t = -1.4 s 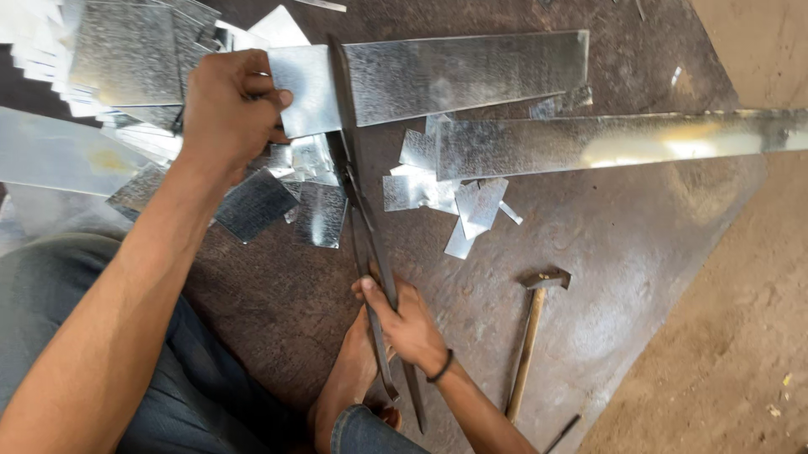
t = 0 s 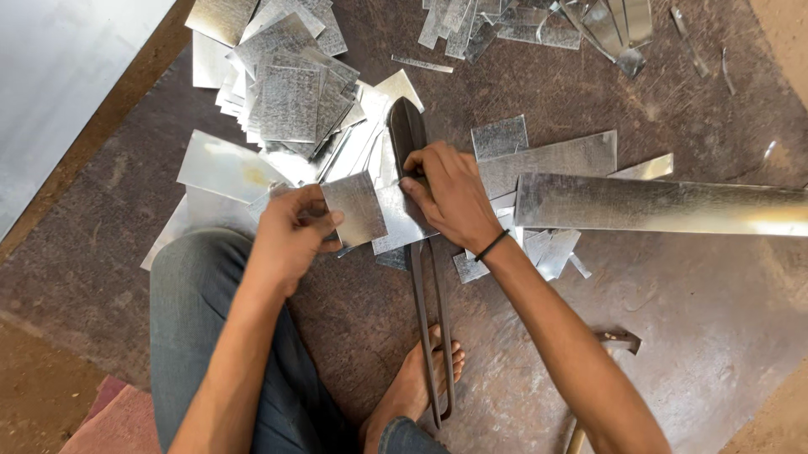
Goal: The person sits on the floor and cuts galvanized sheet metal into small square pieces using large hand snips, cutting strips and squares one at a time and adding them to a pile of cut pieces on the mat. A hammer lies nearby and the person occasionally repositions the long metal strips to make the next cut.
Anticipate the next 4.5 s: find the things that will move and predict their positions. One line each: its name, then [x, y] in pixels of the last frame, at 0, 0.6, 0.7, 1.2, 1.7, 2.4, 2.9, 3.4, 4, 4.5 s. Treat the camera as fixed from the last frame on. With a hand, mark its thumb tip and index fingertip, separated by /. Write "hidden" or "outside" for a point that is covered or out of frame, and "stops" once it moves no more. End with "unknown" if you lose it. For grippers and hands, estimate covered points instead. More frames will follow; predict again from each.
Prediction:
large iron hand snips: [420, 240] [420, 240] [420, 240] [424, 235] [441, 232] [446, 241] [439, 233] stops
galvanized metal strip: [508, 177] [497, 183] [496, 183] [488, 130] [500, 117] [509, 130] [522, 131] [542, 120] [497, 179] [469, 191]
small square metal piece: [355, 209] [388, 217] [387, 217] [365, 131] [397, 121] [410, 135] [410, 136] [267, 94] [330, 157] [381, 213]
left hand: [345, 209]/[345, 194] [371, 223]/[372, 213] [372, 221]/[371, 214] [352, 134]/[343, 98] [380, 114]/[383, 101] [395, 135]/[395, 127] [394, 134]/[387, 127] [243, 88]/[230, 55] [311, 164]/[307, 160] [359, 218]/[354, 205]
right hand: [411, 185]/[420, 170] [399, 253]/[411, 214] [399, 252]/[411, 214] [413, 320]/[436, 292] [452, 358]/[453, 328] [445, 329]/[451, 296] [434, 305]/[442, 316] [456, 183]/[482, 113] [414, 246]/[417, 163] [393, 266]/[412, 212]

